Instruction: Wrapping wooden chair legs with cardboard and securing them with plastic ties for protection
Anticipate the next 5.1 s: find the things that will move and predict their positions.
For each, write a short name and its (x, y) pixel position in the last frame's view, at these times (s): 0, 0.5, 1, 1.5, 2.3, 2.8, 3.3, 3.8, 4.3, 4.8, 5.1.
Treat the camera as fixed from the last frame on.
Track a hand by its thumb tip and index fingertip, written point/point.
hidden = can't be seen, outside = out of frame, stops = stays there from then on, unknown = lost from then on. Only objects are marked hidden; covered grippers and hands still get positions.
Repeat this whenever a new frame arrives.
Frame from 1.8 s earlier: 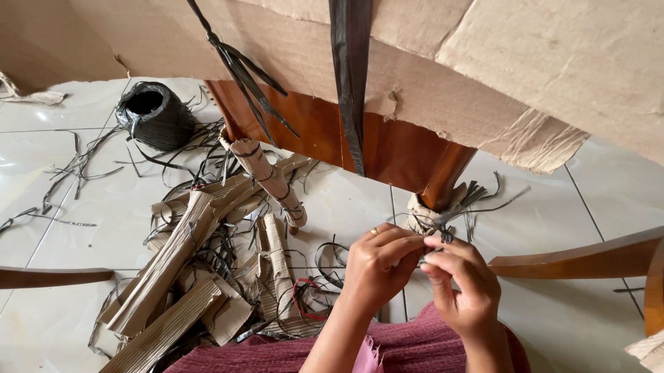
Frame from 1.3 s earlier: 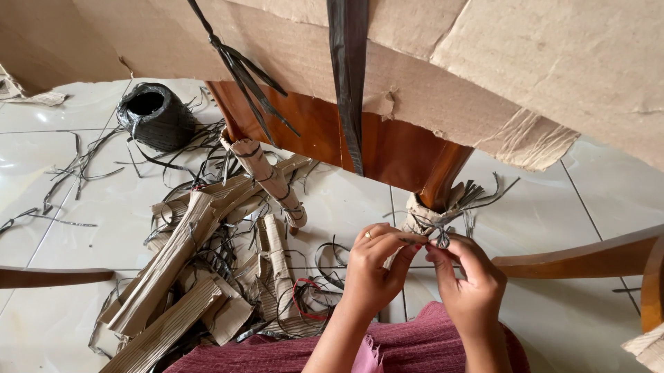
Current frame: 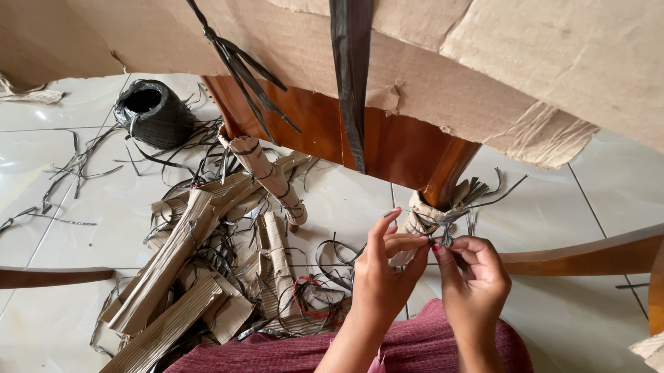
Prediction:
red plastic tie: (301, 296) (301, 296) (301, 296) (301, 296) (301, 296) (301, 296) (291, 318) (318, 294) (318, 294) (322, 284) (292, 258)
black plastic tie: (440, 234) (438, 235) (426, 237) stops
left hand: (427, 248)/(403, 221) (411, 246)/(398, 240) (360, 254)/(358, 243) (356, 347)/(348, 345) (356, 350)/(350, 357) (354, 350)/(354, 343) (340, 354)/(347, 344) (346, 367)/(349, 371) (352, 370)/outside (352, 361)/(354, 363) (349, 362)/(352, 362)
right hand: (438, 251)/(451, 248) (436, 247)/(446, 257) (470, 238)/(482, 237) (361, 305)/(363, 294) (339, 314)/(341, 307) (319, 335)/(313, 312) (336, 306)/(332, 296) (367, 344)/(367, 324) (319, 325)/(313, 314) (306, 324)/(306, 295) (302, 294)/(291, 283)

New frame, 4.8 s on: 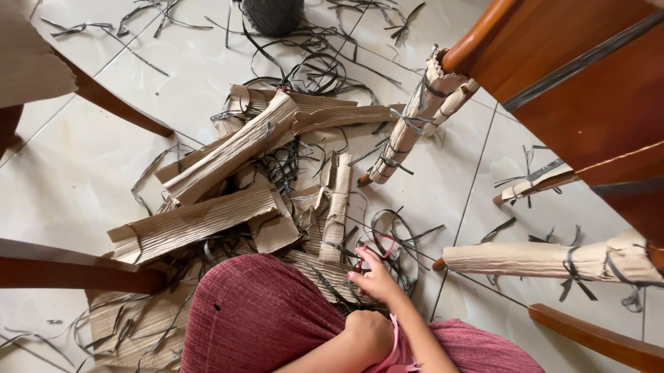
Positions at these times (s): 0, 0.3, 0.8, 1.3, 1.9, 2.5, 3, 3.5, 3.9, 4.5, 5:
red plastic tie: (378, 247) (387, 214) (485, 280) (482, 222) (485, 260) (489, 263) (493, 267) (500, 260) (492, 273) (492, 277) (494, 260)
left hand: (392, 331)/(385, 332) (388, 331)/(383, 329) (374, 315)/(377, 317) (493, 267)/(518, 235) (480, 261)/(499, 256) (493, 273)/(504, 268) (502, 272)/(503, 278) (499, 270)/(496, 278) (457, 336)/(467, 337) (475, 339)/(482, 341) (490, 302)/(494, 307)
right hand: (349, 274)/(356, 248) (384, 254)/(377, 237) (520, 301)/(508, 306) (511, 262)/(506, 269) (516, 281)/(513, 280) (513, 270)/(525, 270) (518, 272)/(518, 268) (505, 266)/(505, 244) (514, 261)/(506, 258) (520, 275)/(497, 288) (519, 275)/(521, 275)

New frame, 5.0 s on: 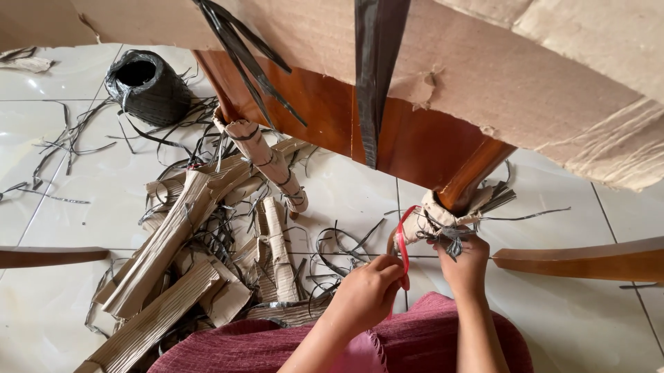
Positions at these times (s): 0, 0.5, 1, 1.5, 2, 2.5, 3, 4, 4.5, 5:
red plastic tie: (400, 238) (400, 247) (403, 250) (400, 252) (401, 251) (401, 253) (401, 250) (398, 248) (376, 217) (404, 209)
left hand: (395, 283)/(403, 286) (393, 270)/(398, 271) (394, 272)/(402, 276) (394, 266)/(398, 270) (392, 267)/(399, 267) (394, 267)/(400, 270) (391, 267)/(397, 267) (388, 266)/(395, 268) (369, 253)/(375, 254) (381, 220)/(391, 218)
right hand: (435, 239)/(435, 239) (425, 261)/(431, 269) (426, 278)/(418, 246) (411, 273)/(419, 272) (405, 271)/(418, 274) (405, 273)/(412, 270) (395, 274)/(407, 272) (410, 246)/(410, 253) (413, 248)/(413, 247) (431, 234)/(438, 226)

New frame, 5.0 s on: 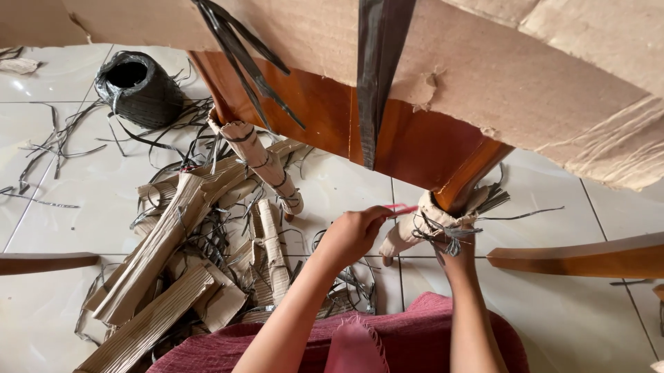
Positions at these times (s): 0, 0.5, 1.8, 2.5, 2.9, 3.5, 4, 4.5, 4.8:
red plastic tie: (399, 210) (371, 242) (395, 249) stops
left hand: (377, 221)/(386, 219) (373, 233)/(376, 232) (392, 261)/(394, 263) (398, 258)/(399, 256) (397, 256)/(397, 253) stops
right hand: (427, 234)/(433, 227) (425, 232)/(424, 238) (402, 245)/(400, 236) (397, 237)/(396, 241) (397, 237)/(395, 238) (397, 241)/(398, 230) (396, 236)/(396, 237) (395, 237)/(402, 242) (393, 233)/(403, 241)

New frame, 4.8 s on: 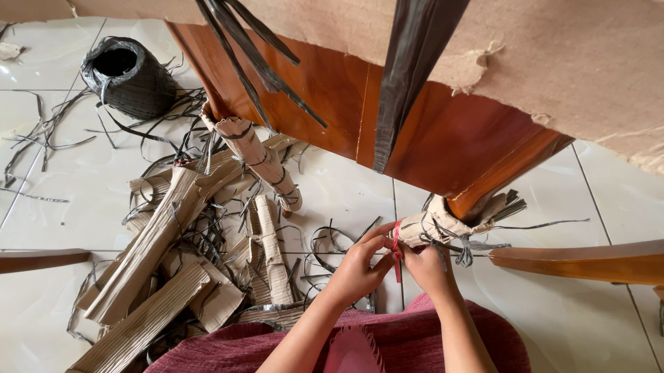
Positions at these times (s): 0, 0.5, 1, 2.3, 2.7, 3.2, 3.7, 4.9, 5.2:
red plastic tie: (396, 245) (395, 249) (408, 255) (413, 251) (398, 256) (395, 254) (397, 253) (402, 256) (403, 255)
left hand: (399, 255)/(396, 253) (394, 259)/(391, 258) (411, 273)/(407, 276) (406, 257)/(409, 258) (399, 255)/(404, 262) (398, 253)/(402, 258) (401, 258)/(404, 260) (409, 262)/(410, 263) (407, 259)/(410, 262)
right hand: (394, 232)/(403, 239) (391, 243)/(406, 252) (425, 269)/(425, 274) (417, 266)/(422, 255) (416, 265)/(415, 255) (413, 257)/(408, 252) (411, 254)/(414, 251) (414, 258)/(407, 251) (417, 261)/(404, 255)

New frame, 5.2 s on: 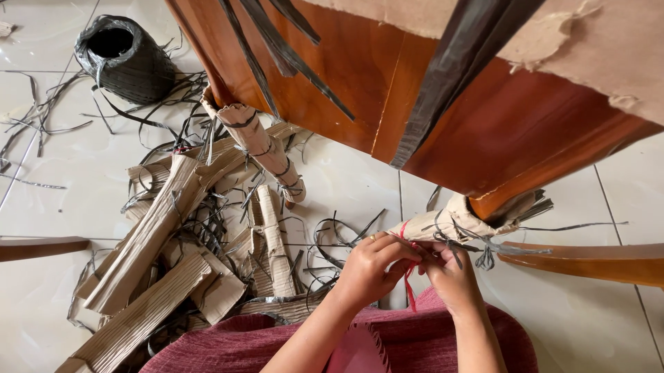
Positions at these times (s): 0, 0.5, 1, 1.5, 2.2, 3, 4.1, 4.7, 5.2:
left hand: (413, 255)/(417, 259) (420, 263)/(421, 262) (415, 263)/(418, 268) (413, 266)/(408, 272) (412, 280)/(409, 285) (408, 277)/(411, 283) (387, 251)/(388, 257) (382, 244)/(385, 245) (381, 244)/(383, 246)
right hand: (422, 256)/(409, 250) (419, 250)/(411, 241) (424, 250)/(414, 242) (416, 247)/(417, 241) (411, 251)/(425, 249) (433, 241)/(425, 240) (419, 257)/(427, 273) (415, 258)/(421, 269) (413, 256)/(418, 271)

